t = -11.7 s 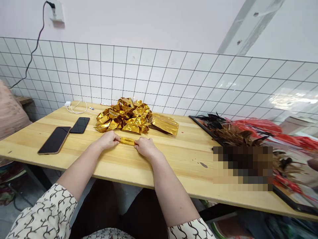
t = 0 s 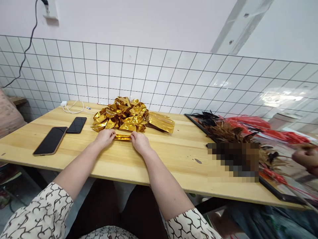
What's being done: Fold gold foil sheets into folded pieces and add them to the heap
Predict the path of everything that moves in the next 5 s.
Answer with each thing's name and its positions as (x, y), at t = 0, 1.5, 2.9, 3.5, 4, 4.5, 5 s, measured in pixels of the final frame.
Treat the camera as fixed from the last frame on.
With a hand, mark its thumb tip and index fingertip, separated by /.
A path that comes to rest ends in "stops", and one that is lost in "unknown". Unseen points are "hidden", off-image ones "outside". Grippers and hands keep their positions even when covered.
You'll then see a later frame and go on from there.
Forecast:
gold foil sheet: (123, 137) (124, 136) (124, 134) (125, 133) (128, 130) (139, 100) hidden
left hand: (114, 135)/(115, 136) (117, 131)/(116, 135) (117, 129)/(117, 133) (116, 129)/(117, 133) (118, 125)/(117, 130) (123, 132)/(123, 135) (125, 134)/(125, 137)
right hand: (131, 135)/(130, 137) (131, 132)/(130, 136) (131, 132)/(128, 131) (131, 131)/(130, 131) (132, 133)/(131, 137) (138, 107)/(138, 106) (154, 125)/(156, 120)

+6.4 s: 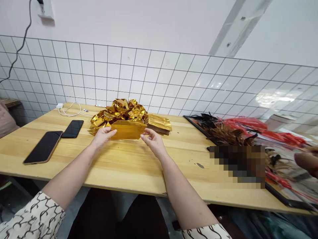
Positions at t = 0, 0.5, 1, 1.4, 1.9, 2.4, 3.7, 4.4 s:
gold foil sheet: (128, 130) (126, 143) (128, 145) (128, 146) (128, 147) (127, 147) stops
left hand: (118, 131)/(117, 133) (116, 148)/(115, 147) (117, 146)/(122, 141) (129, 165)/(133, 149) (122, 152)/(124, 147) (118, 148)/(121, 147) (123, 147)/(121, 147) (114, 145)/(115, 140)
right hand: (140, 134)/(140, 130) (135, 147)/(138, 148) (135, 151)/(133, 146) (132, 150)/(130, 140) (134, 150)/(134, 153) (134, 148)/(135, 149) (127, 148)/(127, 149) (138, 149)/(137, 144)

